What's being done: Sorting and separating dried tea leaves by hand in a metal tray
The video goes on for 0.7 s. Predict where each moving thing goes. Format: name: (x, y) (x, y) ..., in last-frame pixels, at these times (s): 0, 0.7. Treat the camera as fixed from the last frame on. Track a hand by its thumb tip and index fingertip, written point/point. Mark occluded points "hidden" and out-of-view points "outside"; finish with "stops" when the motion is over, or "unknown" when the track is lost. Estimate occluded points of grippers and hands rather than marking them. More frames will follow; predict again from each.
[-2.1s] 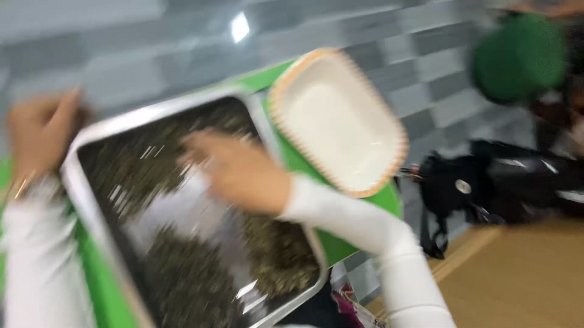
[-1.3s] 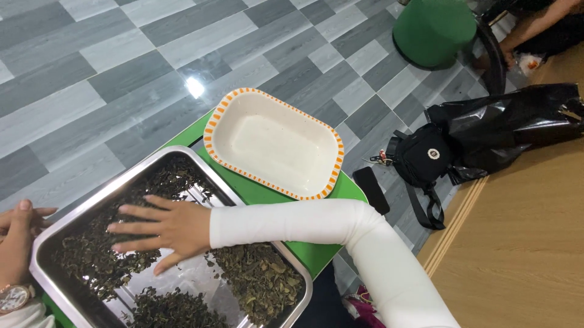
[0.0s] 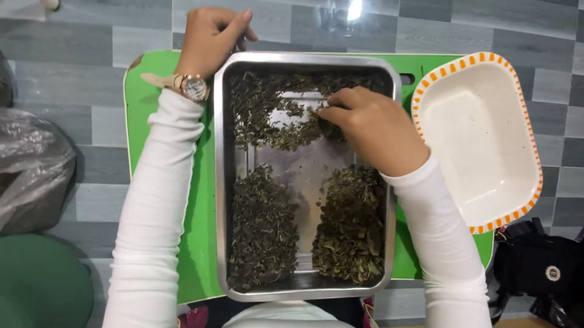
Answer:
right hand: (352, 124)/(323, 109) (311, 136)/(299, 129)

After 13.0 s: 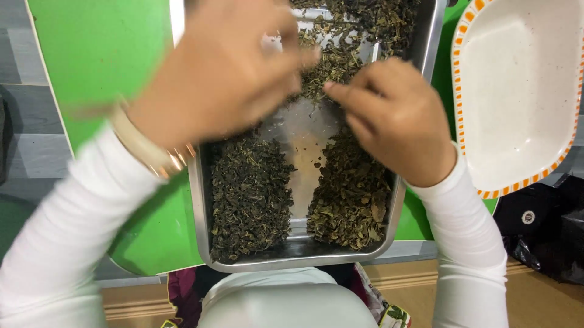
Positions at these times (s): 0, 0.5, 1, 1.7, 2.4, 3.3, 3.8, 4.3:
mixed dried tea leaves: (333, 46) (316, 52) (311, 55) (317, 61) stops
left hand: (305, 95)/(308, 69) (280, 116)/(284, 91) (286, 131)/(276, 121) (279, 106)/(276, 102) (258, 84)/(265, 94) (267, 98)/(274, 102) (256, 103)/(269, 116) (272, 114)/(279, 114)
right hand: (344, 93)/(334, 88) (350, 107)/(333, 102) (348, 100)/(330, 94) (317, 125)/(293, 114) (335, 124)/(309, 110) (313, 131)/(292, 119) (323, 135)/(295, 124) (333, 128)/(301, 118)

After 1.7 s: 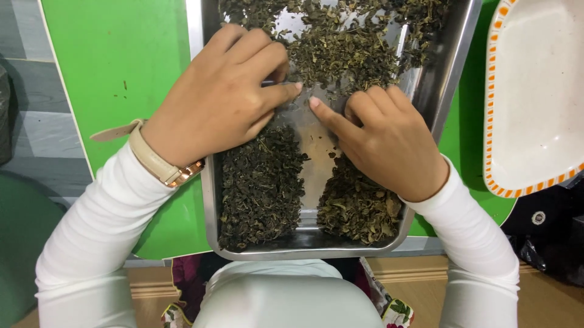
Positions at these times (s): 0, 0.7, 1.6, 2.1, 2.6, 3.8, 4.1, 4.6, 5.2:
mixed dried tea leaves: (338, 46) (333, 41) (338, 43) (338, 43) (337, 43) (341, 34) stops
left hand: (295, 93)/(292, 88) (275, 67)/(282, 79) (283, 84)/(290, 88) (271, 89)/(284, 103) (287, 101)/(295, 101) (286, 102)/(300, 101) (282, 109)/(297, 109) (281, 97)/(302, 92) (278, 93)/(300, 86)
right hand: (333, 114)/(309, 101) (352, 114)/(326, 98) (329, 121)/(308, 107) (338, 126)/(311, 112) (350, 119)/(317, 107) (364, 105)/(338, 87) (319, 128)/(298, 113) (360, 130)/(346, 120) (370, 126)/(355, 117)

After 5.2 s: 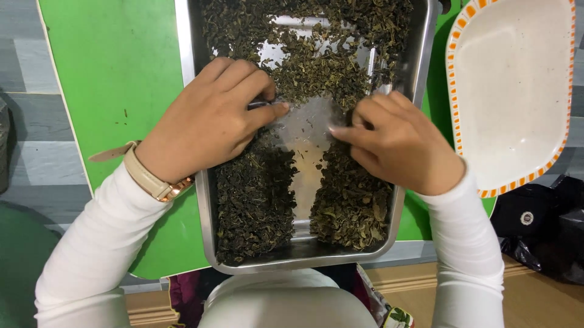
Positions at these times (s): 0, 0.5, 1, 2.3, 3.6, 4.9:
mixed dried tea leaves: (315, 59) (317, 58) (312, 51) (311, 43) (311, 43) (312, 36)
left hand: (264, 113)/(284, 106) (261, 109)/(283, 103) (272, 93)/(290, 84) (266, 56)/(265, 60) unknown
right hand: (351, 138)/(336, 130) (399, 112)/(378, 108) (358, 98)/(344, 71) (377, 107)/(352, 94) (361, 117)/(342, 110) (354, 95)/(348, 86)

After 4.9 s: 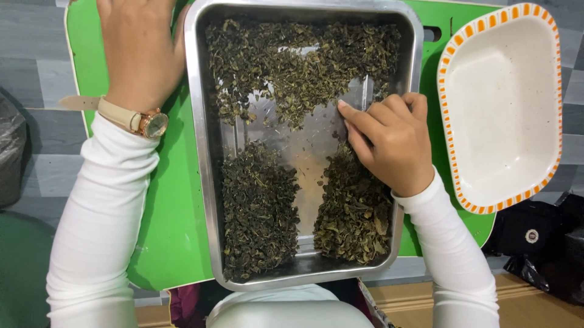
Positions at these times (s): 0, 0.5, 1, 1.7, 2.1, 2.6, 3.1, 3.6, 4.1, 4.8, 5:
mixed dried tea leaves: (303, 66) (296, 70) (305, 83) (299, 92) (296, 92) (296, 93) (297, 93) (294, 94) (292, 93) (286, 91) (283, 89)
right hand: (347, 115)/(341, 107) (321, 137)/(299, 132) (327, 132)/(300, 120) (334, 111)/(308, 107) (330, 110)/(312, 105) (325, 120)/(301, 116) (327, 114)/(299, 106) (325, 120)/(302, 109) (314, 138)/(287, 133) (347, 114)/(315, 95) (294, 161)/(303, 101)

